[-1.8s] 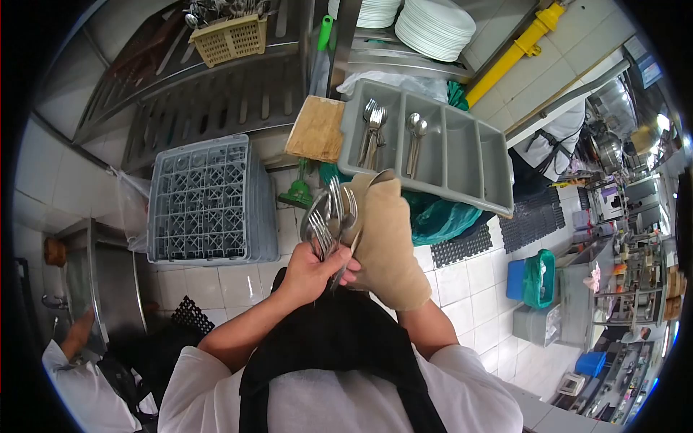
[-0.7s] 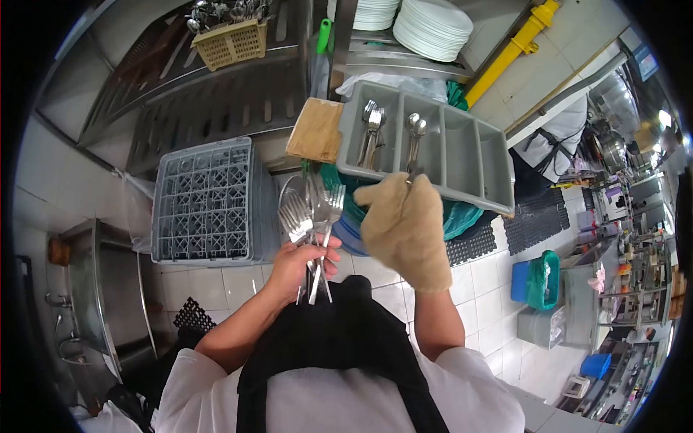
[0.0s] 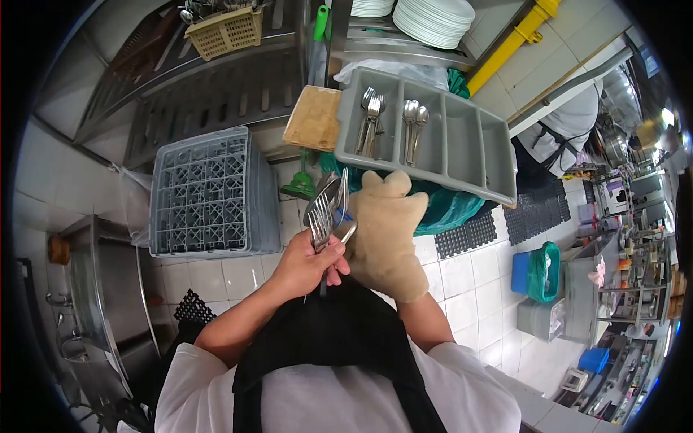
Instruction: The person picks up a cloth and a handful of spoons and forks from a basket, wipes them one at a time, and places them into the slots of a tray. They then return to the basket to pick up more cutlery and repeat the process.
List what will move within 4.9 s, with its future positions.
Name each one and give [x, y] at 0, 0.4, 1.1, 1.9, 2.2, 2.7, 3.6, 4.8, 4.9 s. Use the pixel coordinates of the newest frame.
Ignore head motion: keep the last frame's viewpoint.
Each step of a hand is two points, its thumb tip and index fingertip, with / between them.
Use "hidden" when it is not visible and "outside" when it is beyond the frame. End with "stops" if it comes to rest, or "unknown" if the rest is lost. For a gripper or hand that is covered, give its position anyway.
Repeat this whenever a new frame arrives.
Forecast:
beige cloth: [387, 235] [424, 225] [456, 250] [439, 239] [422, 224] [411, 221] [446, 209] [472, 204] [486, 202]
bunch of spoons and forks: [324, 220] [313, 219] [406, 224] [387, 213] [344, 205] [359, 196] [363, 197] [386, 229] [357, 220]
steel fork: [349, 233] [343, 227] [387, 204] [428, 184] [405, 163] [365, 133] stops
large steel serving fork: hidden hidden hidden hidden hidden hidden [385, 206] [435, 201] [458, 205]
left hand: [342, 243]/[339, 251] [333, 246]/[329, 248] [418, 255]/[411, 259] [412, 235]/[409, 243] [373, 222]/[377, 222] [377, 217]/[380, 221] [394, 222]/[391, 229] [394, 251]/[390, 257] [380, 243]/[379, 250]
right hand: [368, 212]/[374, 206] [405, 225]/[413, 223] [455, 232]/[467, 225] [415, 206]/[423, 201] [404, 212]/[408, 207] [384, 214]/[391, 193] [416, 201]/[423, 189] [451, 198]/[455, 180] [463, 193]/[467, 179]

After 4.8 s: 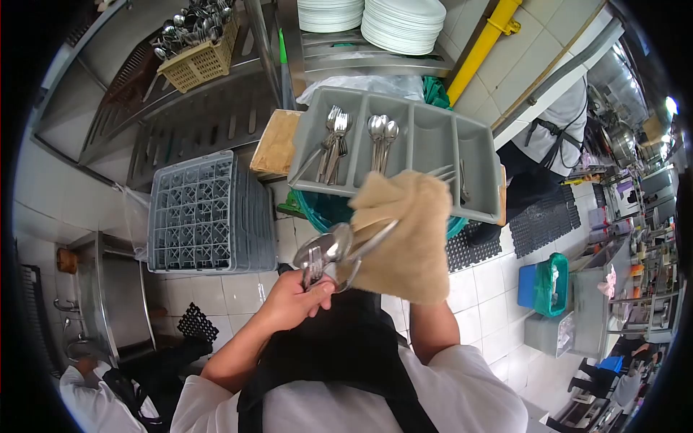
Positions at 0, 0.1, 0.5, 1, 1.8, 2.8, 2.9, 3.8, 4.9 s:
beige cloth: [404, 236] [428, 231] [377, 299] [432, 272] [399, 260] [367, 265] [351, 278] [357, 251] [379, 260]
bunch of spoons and forks: [323, 260] [293, 251] [276, 261] [280, 260] [325, 251] [287, 252] [282, 249] [283, 245] [312, 253]
large steel serving fork: [390, 226] [420, 229] [346, 251] [427, 220] [421, 162] stops
steel fork: hidden hidden [303, 263] [307, 268] [354, 272] [363, 209] [352, 209] hidden hidden
steel spoon: hidden hidden hidden hidden hidden hidden hidden [293, 259] [353, 217]
large steel serving spoon: hidden hidden [265, 260] [266, 260] [313, 251] [270, 257] [267, 255] [274, 254] [301, 254]
left hand: [329, 283]/[329, 288] [315, 275]/[318, 280] [299, 264]/[308, 270] [305, 275]/[306, 270] [347, 279]/[348, 278] [320, 277]/[325, 284] [313, 274]/[318, 282] [310, 267]/[318, 270] [332, 281]/[332, 284]
right hand: [378, 230]/[381, 209] [399, 222]/[404, 205] [351, 279]/[357, 274] [394, 290]/[406, 282] [377, 249]/[384, 236] [343, 247]/[344, 239] [330, 268]/[329, 255] [328, 230]/[330, 218] [349, 228]/[353, 224]

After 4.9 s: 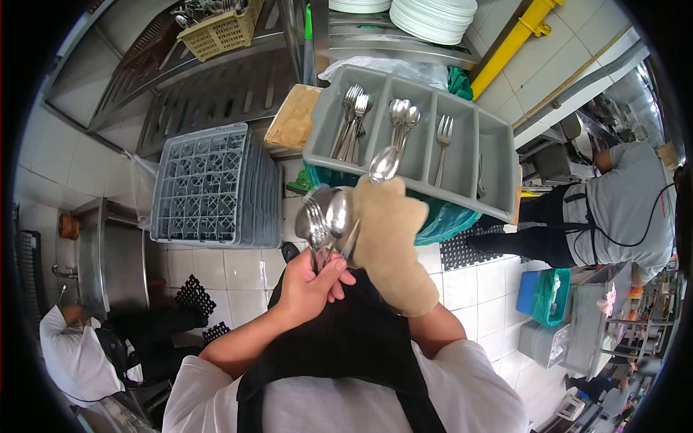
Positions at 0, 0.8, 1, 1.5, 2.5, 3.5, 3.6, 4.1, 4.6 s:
beige cloth: [392, 244] [385, 252] [386, 248] [407, 236] [371, 272] [392, 250] [406, 239] [383, 261] [352, 269]
steel spoon: [370, 195] [386, 150] hidden hidden hidden hidden hidden hidden hidden
steel spoon: hidden [346, 244] [348, 242] [348, 247] [384, 204] hidden hidden hidden hidden
steel fork: [319, 244] [308, 252] [308, 249] [317, 250] [317, 235] [347, 253] [349, 251] [359, 239] [339, 191]
large steel serving spoon: [311, 229] [303, 221] [301, 218] [315, 225] [310, 230] [325, 239] [326, 241] [331, 242] [309, 236]
left hand: [341, 261]/[341, 265] [330, 249]/[343, 261] [333, 249]/[340, 262] [341, 261]/[340, 271] [335, 255]/[337, 261] [337, 260]/[344, 268] [338, 264]/[345, 272] [338, 263]/[347, 272] [318, 256]/[330, 262]
right hand: [364, 208]/[369, 204] [342, 245]/[355, 217] [339, 229]/[357, 202] [403, 204]/[405, 205] [340, 258]/[344, 238] [350, 229]/[362, 219] [356, 227]/[372, 219] [339, 257]/[350, 234] [325, 268]/[323, 250]

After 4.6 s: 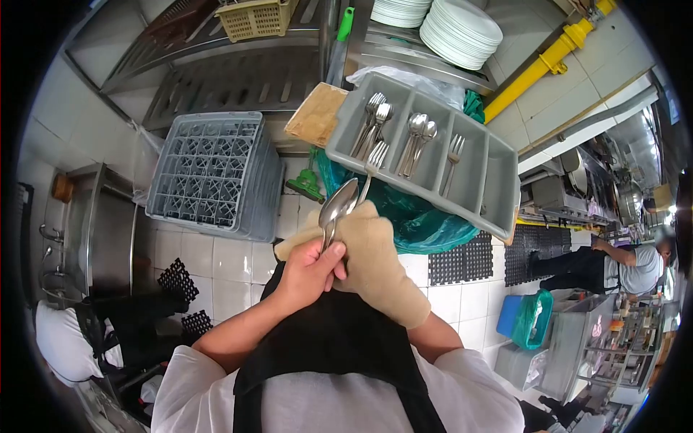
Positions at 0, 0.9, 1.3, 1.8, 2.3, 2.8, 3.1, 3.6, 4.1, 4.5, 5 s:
beige cloth: [368, 262] [395, 238] [389, 259] [392, 255] [406, 240] [402, 241] [399, 252] [423, 258] [460, 253] [436, 234] [406, 193]
steel spoon: hidden [352, 247] [363, 227] [396, 193] [411, 173] hidden hidden hidden hidden hidden hidden
large steel serving spoon: [330, 225] [328, 236] [332, 233] [334, 235] [339, 227] [347, 242] [344, 238] [401, 212] [452, 184] [458, 159] [458, 159]
left hand: [338, 246]/[347, 254] [342, 255]/[351, 263] [346, 251]/[353, 260] [351, 256]/[354, 269] [340, 242]/[357, 243] [346, 267]/[350, 281] [345, 262]/[351, 277] [362, 272]/[363, 287] [375, 281]/[370, 285] [363, 262]/[359, 258] [299, 130]/[296, 115]
right hand: [341, 259]/[343, 241] [368, 215]/[377, 196] [357, 249]/[367, 226] [347, 258]/[355, 242] [367, 226]/[377, 209] [355, 251]/[361, 234] [356, 265]/[359, 251] [377, 247]/[387, 225] [422, 264]/[444, 241] [418, 229]/[422, 215] [377, 189]/[383, 175]

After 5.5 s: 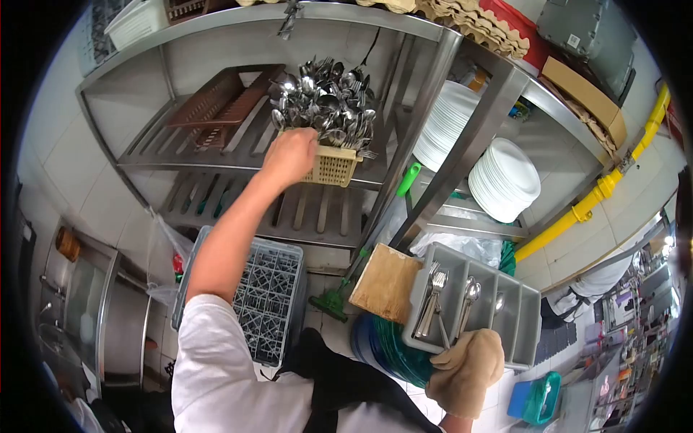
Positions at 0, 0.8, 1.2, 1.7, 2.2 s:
beige cloth: [467, 370] [461, 359] [459, 353] [464, 352] [468, 350]
handful of steel cutlery: [305, 135] [322, 128] [305, 96] [317, 130] [321, 132]
left hand: [316, 146]/[311, 140] [328, 124]/[322, 131] [296, 81]/[303, 80] [322, 138]/[336, 132] [324, 150]/[333, 146]

